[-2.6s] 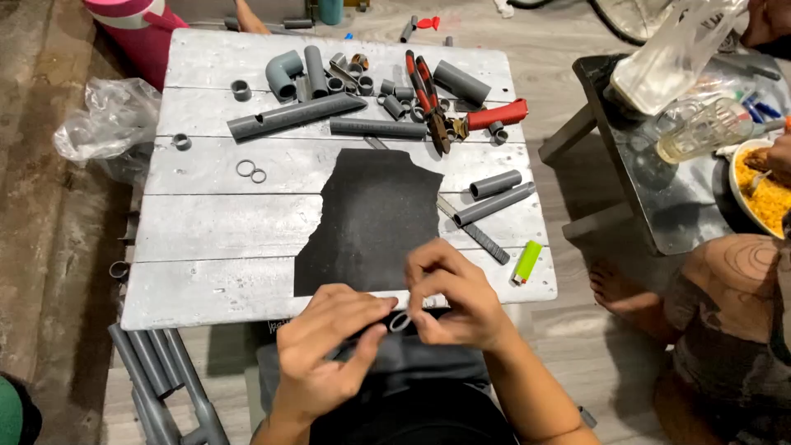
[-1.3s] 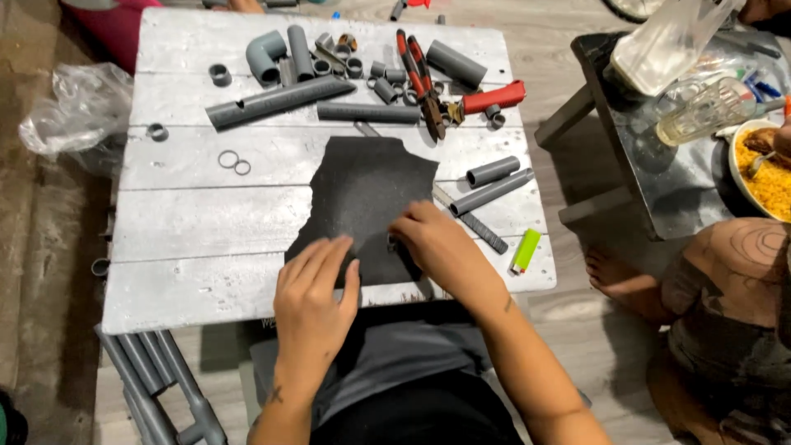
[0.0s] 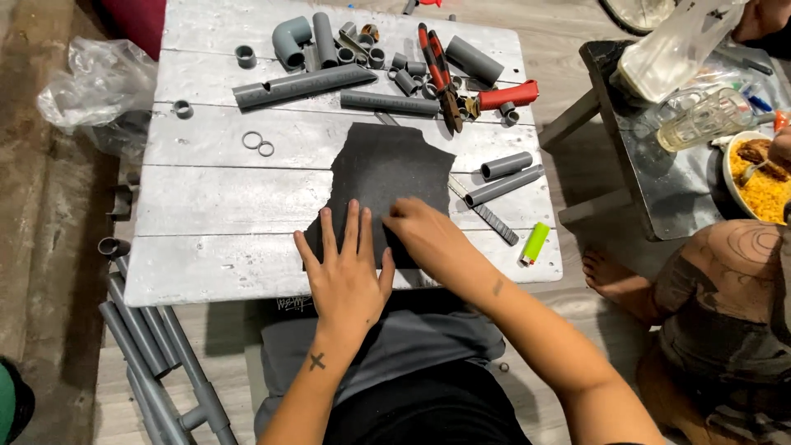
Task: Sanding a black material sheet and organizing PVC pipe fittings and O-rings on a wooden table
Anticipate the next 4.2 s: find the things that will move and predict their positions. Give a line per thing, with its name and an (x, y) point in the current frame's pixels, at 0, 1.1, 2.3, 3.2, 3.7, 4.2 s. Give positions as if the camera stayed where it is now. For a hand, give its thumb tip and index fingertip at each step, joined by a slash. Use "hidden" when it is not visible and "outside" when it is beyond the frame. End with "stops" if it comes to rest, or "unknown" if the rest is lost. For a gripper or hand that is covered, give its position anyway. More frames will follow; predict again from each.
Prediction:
right hand: (401, 229)/(392, 234) (405, 194)/(401, 200) (392, 236)/(388, 243) (408, 240)/(405, 245) (394, 232)/(388, 239) (388, 222)/(384, 222)

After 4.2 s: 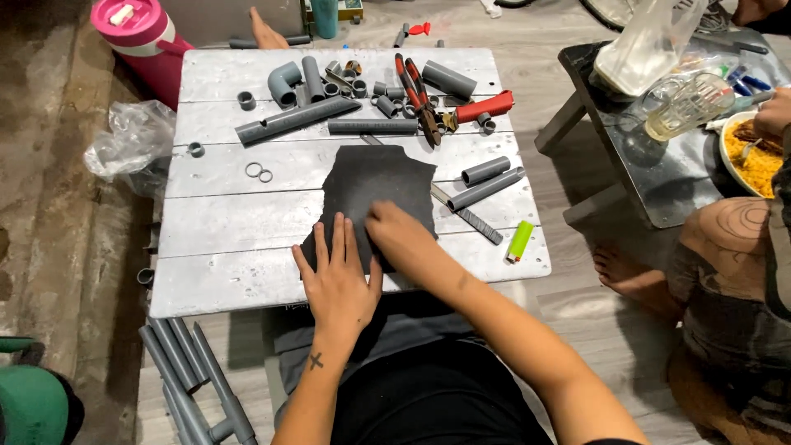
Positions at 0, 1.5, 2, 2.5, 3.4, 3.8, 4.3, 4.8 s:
black sandpaper sheet: (374, 208) (382, 211) (378, 213) (379, 213) (361, 204) (359, 204) (368, 205) (375, 203)
left hand: (373, 256)/(350, 220) (354, 188)/(359, 181) (369, 185)/(376, 184) (368, 192)/(369, 193) (383, 254)/(345, 215) (383, 251)/(341, 213) (369, 176)/(373, 173) (356, 175)/(364, 164)
right hand: (378, 231)/(374, 231) (391, 241)/(396, 232) (391, 243)/(398, 234) (393, 242)/(399, 236) (400, 243)/(396, 241) (393, 247)/(393, 238) (375, 259)/(376, 229) (375, 258)/(379, 228)

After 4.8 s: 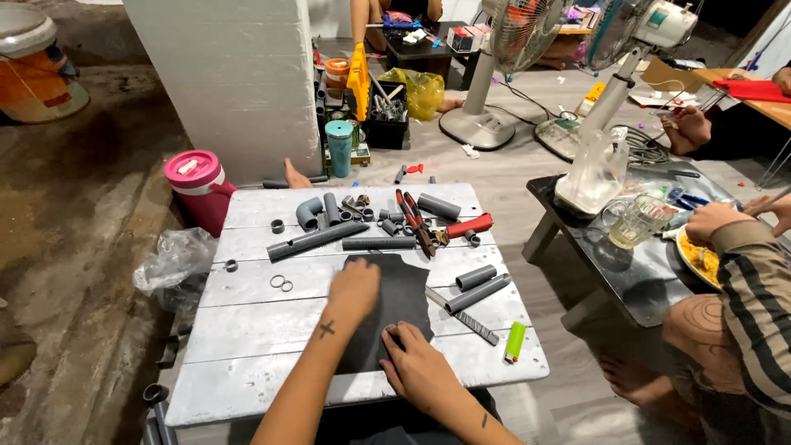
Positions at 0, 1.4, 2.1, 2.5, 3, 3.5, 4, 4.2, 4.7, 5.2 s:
black sandpaper sheet: (381, 309) (374, 303) (367, 304) (362, 305) (362, 306) (365, 306) stops
left hand: (365, 286)/(372, 276) (342, 352)/(322, 338) (366, 350)/(346, 320) (372, 353)/(343, 322) (373, 353)/(342, 323) (373, 354)/(343, 322) (373, 353)/(343, 321) (373, 352)/(342, 321) (367, 361)/(337, 322) (366, 361)/(336, 321)
right hand: (381, 361)/(385, 332) (383, 360)/(380, 335) (384, 335)/(381, 327) (387, 333)/(383, 335) (385, 324)/(380, 326) (381, 312)/(373, 307) (371, 308)/(367, 309) (403, 309)/(403, 310) (382, 306)/(383, 308) (393, 300)/(395, 302)

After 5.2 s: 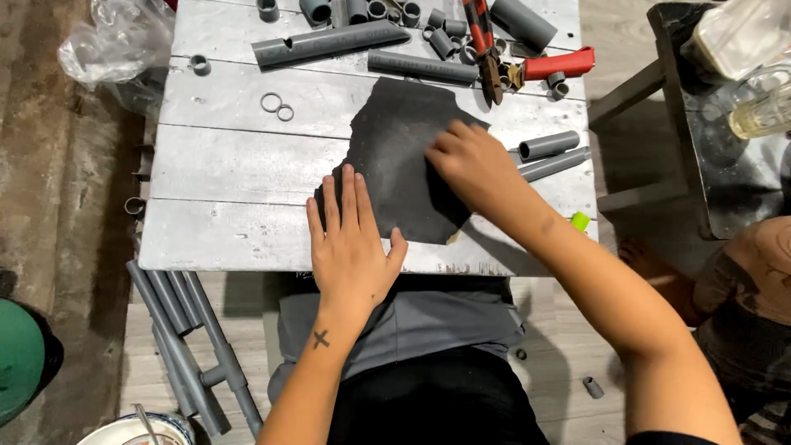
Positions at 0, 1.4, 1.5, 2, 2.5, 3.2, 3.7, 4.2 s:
thin gray PVC ring: hidden hidden hidden hidden hidden (418, 194) (418, 196) (398, 153)
right hand: (436, 157)/(437, 160) (407, 211)/(381, 166) (417, 178)/(400, 133) (407, 207)/(389, 162) (409, 232)/(391, 188) (466, 223)/(448, 204) (441, 231)/(422, 206) (419, 200)/(401, 158)

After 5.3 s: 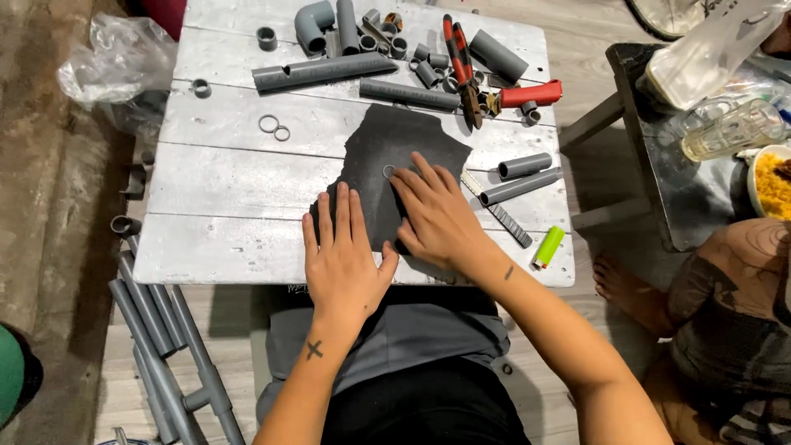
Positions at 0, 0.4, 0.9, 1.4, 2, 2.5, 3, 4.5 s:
thin gray PVC ring: (389, 172) (403, 176) (420, 180) (437, 184) hidden hidden hidden hidden
right hand: (406, 224)/(393, 178) (391, 214)/(388, 173) (397, 236)/(373, 194) (458, 229)/(432, 194) (441, 201)/(439, 201) (457, 213)/(431, 214) (384, 197)/(386, 196) (443, 190)/(432, 190)

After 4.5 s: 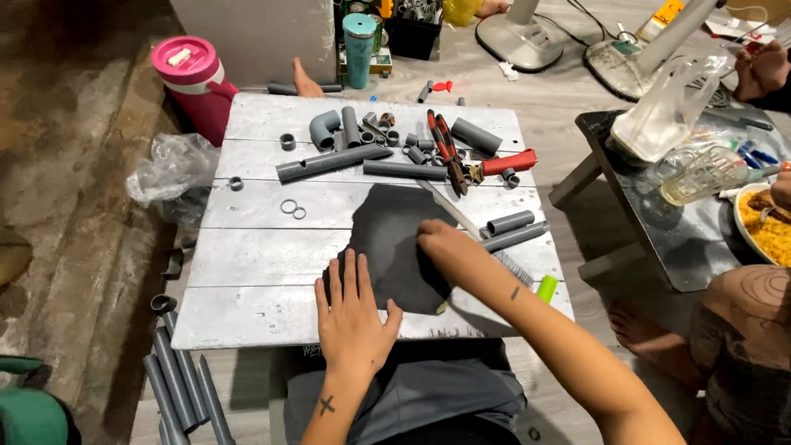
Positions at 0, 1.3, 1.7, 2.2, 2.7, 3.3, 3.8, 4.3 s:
left hand: (388, 302)/(360, 256) (390, 295)/(372, 213) stops
right hand: (438, 253)/(429, 253) (409, 272)/(403, 268) (414, 288)/(406, 289) (409, 239)/(406, 241) (391, 244)/(391, 247) (391, 283)/(390, 286) (393, 275)/(392, 279) (395, 285)/(386, 290)

